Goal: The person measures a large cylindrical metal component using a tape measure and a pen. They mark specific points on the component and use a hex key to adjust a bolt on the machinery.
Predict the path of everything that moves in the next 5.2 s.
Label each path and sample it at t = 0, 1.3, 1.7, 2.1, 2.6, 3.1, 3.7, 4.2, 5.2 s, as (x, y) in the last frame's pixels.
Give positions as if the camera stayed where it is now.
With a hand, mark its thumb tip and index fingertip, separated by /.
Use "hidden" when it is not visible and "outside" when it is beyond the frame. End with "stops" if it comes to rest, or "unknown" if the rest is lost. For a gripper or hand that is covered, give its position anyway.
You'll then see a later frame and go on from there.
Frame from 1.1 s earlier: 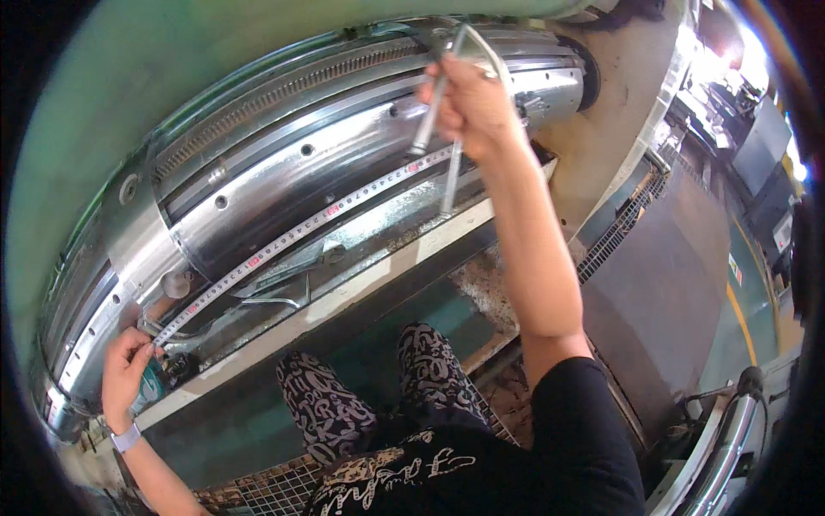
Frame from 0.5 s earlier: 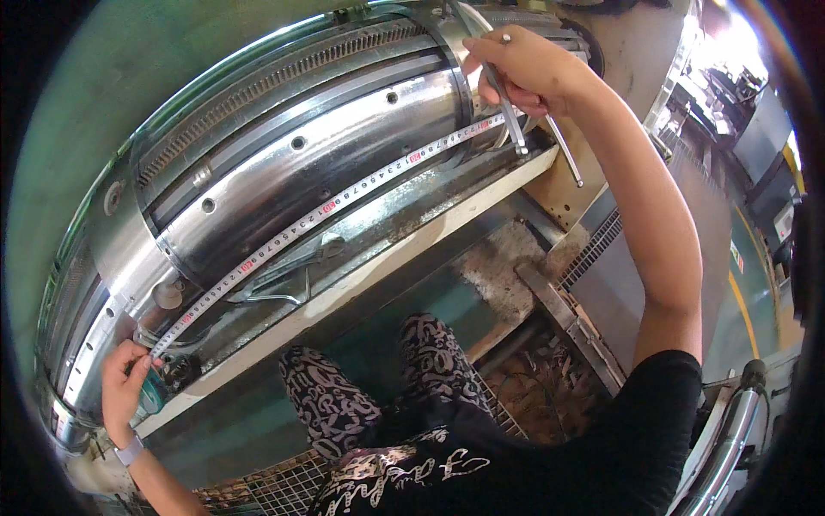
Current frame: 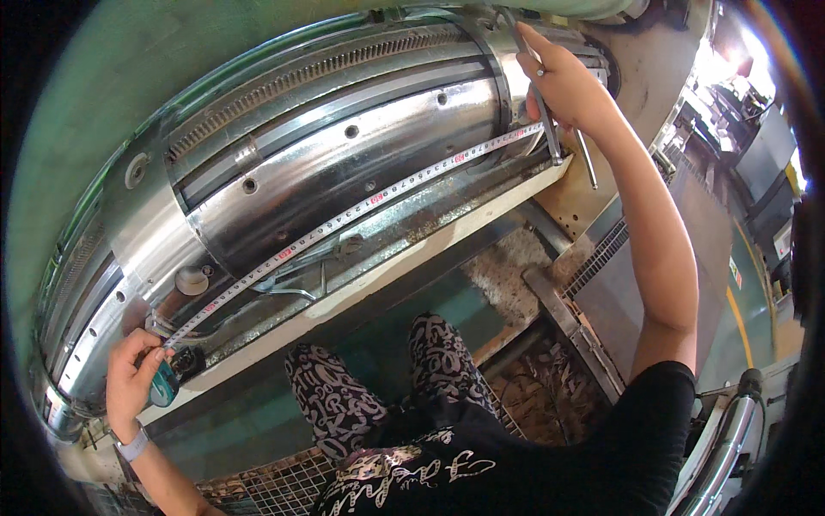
long steel L-shaped hex keys: (552, 101) hidden hidden hidden (551, 40) (563, 40) (581, 22) (560, 91) (563, 67)
left hand: (160, 351)/(157, 353) (172, 357)/(168, 350) (174, 350)/(171, 343) (171, 348)/(171, 347) (163, 351)/(162, 355) (161, 352)/(161, 354) (161, 352)/(161, 354) (161, 351)/(160, 353) (167, 348)/(165, 346)
right hand: (520, 57)/(519, 28) (602, 96)/(593, 73) unknown

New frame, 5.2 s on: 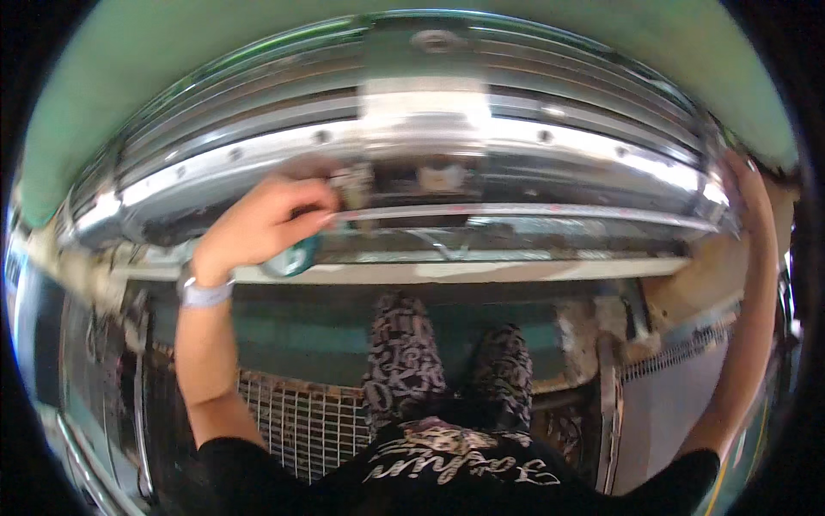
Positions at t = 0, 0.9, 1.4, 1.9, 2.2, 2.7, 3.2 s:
teal tape measure with white blade: (291, 255) (304, 255) (306, 257) (311, 257) (311, 257) (305, 258) (311, 248)
long steel L-shaped hex keys: (731, 187) hidden hidden hidden hidden hidden (515, 223)
left hand: (327, 220)/(324, 217) (345, 213)/(338, 211) (347, 213)/(340, 212) (352, 212)/(345, 213) (351, 212)/(345, 212) (348, 210)/(339, 210) (325, 208)/(320, 215)
right hand: (728, 152)/(726, 163) (750, 179)/(748, 166) (752, 174)/(751, 162) (751, 169)/(750, 156) (750, 169)/(749, 155) (768, 197)/(770, 181) (521, 241)/(522, 233)

